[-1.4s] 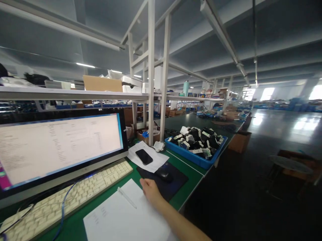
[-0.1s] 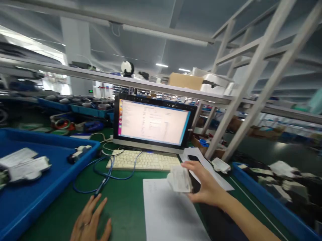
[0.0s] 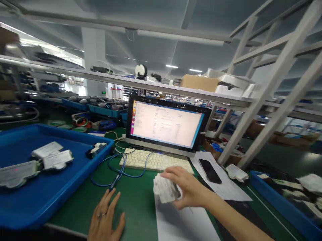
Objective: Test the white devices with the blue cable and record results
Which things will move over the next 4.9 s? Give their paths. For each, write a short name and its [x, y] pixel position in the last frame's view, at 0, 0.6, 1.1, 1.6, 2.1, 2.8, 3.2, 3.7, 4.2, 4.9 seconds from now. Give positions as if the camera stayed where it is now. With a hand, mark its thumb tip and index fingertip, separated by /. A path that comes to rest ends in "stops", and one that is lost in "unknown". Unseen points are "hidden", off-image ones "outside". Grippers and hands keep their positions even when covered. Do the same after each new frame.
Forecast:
white and black device: [167, 188] [131, 190] [133, 188] [133, 186] stops
left hand: [121, 212]/[120, 194] [128, 211]/[130, 193] [129, 203]/[132, 191] [131, 199]/[134, 187] stops
right hand: [177, 203]/[162, 176] [163, 183]/[156, 169] [201, 175]/[204, 186] [210, 177]/[208, 191] [215, 181]/[213, 192] [205, 178]/[211, 190] [205, 181]/[211, 192] [204, 179]/[210, 188] stops

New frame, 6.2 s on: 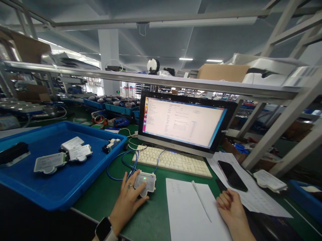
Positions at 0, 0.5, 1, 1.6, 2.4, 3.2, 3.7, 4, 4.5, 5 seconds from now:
blue cable with probe: [133, 169] [133, 169] [131, 171] [143, 169] [142, 170] [142, 170] [142, 170] [142, 170] [142, 171] [131, 166]
black computer mouse: [276, 228] [276, 228] [276, 228] [276, 228] [278, 228] [266, 227] [268, 227] [268, 228] [268, 228] [271, 228]
left hand: [144, 194]/[146, 183] [143, 194]/[144, 176] [128, 174]/[129, 173] [141, 175]/[141, 168] [139, 177]/[140, 171] [139, 180]/[140, 172] [139, 180]/[140, 173] [139, 180]/[140, 172] [139, 181]/[140, 173] [133, 176]/[131, 168]
right hand: [225, 186]/[231, 197] [225, 186]/[232, 198] [226, 185]/[231, 197] [226, 184]/[232, 198] [273, 227]/[271, 217] [260, 226]/[253, 211] [260, 226]/[254, 211] [260, 227]/[254, 211] [260, 226]/[254, 211] [261, 227]/[262, 212]

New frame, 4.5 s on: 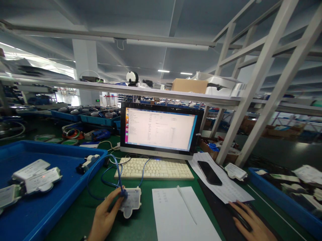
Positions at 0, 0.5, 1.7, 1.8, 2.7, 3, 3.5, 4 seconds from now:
blue cable with probe: [122, 189] [112, 185] [116, 188] stops
white pen: [187, 204] [187, 204] [189, 199] [187, 199] [178, 202] [179, 202] [179, 201] [183, 198]
left hand: [122, 200]/[123, 191] [115, 196]/[113, 187] [115, 193]/[114, 187] stops
right hand: [236, 217]/[229, 204] [236, 217]/[235, 202] [174, 199]/[173, 197] [173, 198]/[173, 199] [166, 202]/[167, 209] [167, 202]/[169, 209] [167, 202]/[169, 208] [170, 198]/[173, 205]

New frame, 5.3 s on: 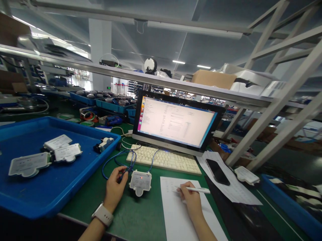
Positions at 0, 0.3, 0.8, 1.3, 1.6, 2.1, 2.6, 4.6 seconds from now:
white pen: [195, 189] [192, 191] [189, 192] [189, 192] [190, 192] [191, 191] [190, 192] [197, 197]
right hand: [180, 183]/[183, 189] [181, 187]/[185, 194] [179, 189]/[182, 196] [179, 189]/[182, 196] [180, 190]/[183, 196] [180, 189]/[184, 196] [181, 189]/[185, 196] [216, 196]/[218, 208]

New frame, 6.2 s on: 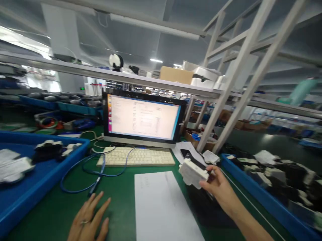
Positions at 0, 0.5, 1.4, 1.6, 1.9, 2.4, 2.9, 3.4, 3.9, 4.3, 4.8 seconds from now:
white and black device: [193, 173] [113, 186] [113, 186] [113, 186] stops
left hand: [102, 220]/[107, 202] [97, 221]/[102, 201] [110, 199]/[114, 187] [110, 199]/[115, 187] [111, 198]/[113, 187] [109, 198]/[112, 186] [109, 198]/[112, 186] stops
right hand: [199, 180]/[206, 171] [120, 183]/[124, 175] [172, 161]/[170, 171] [183, 161]/[180, 174] [188, 161]/[185, 174] [187, 162]/[184, 175] [187, 168]/[185, 178] stops

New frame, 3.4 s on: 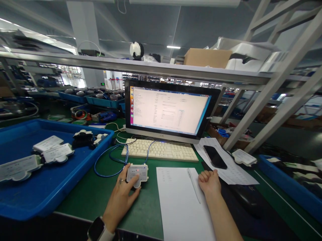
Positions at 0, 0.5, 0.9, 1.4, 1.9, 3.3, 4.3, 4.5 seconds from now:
blue cable with probe: [125, 163] [125, 163] [125, 163] [125, 163] [125, 163] [125, 163] [126, 157] [131, 160]
left hand: [136, 186]/[138, 176] [136, 186]/[139, 176] [135, 187]/[139, 176] [135, 187]/[139, 177] [135, 187]/[139, 176] [135, 187]/[139, 174] [124, 165]/[125, 160] [131, 168]/[131, 162]

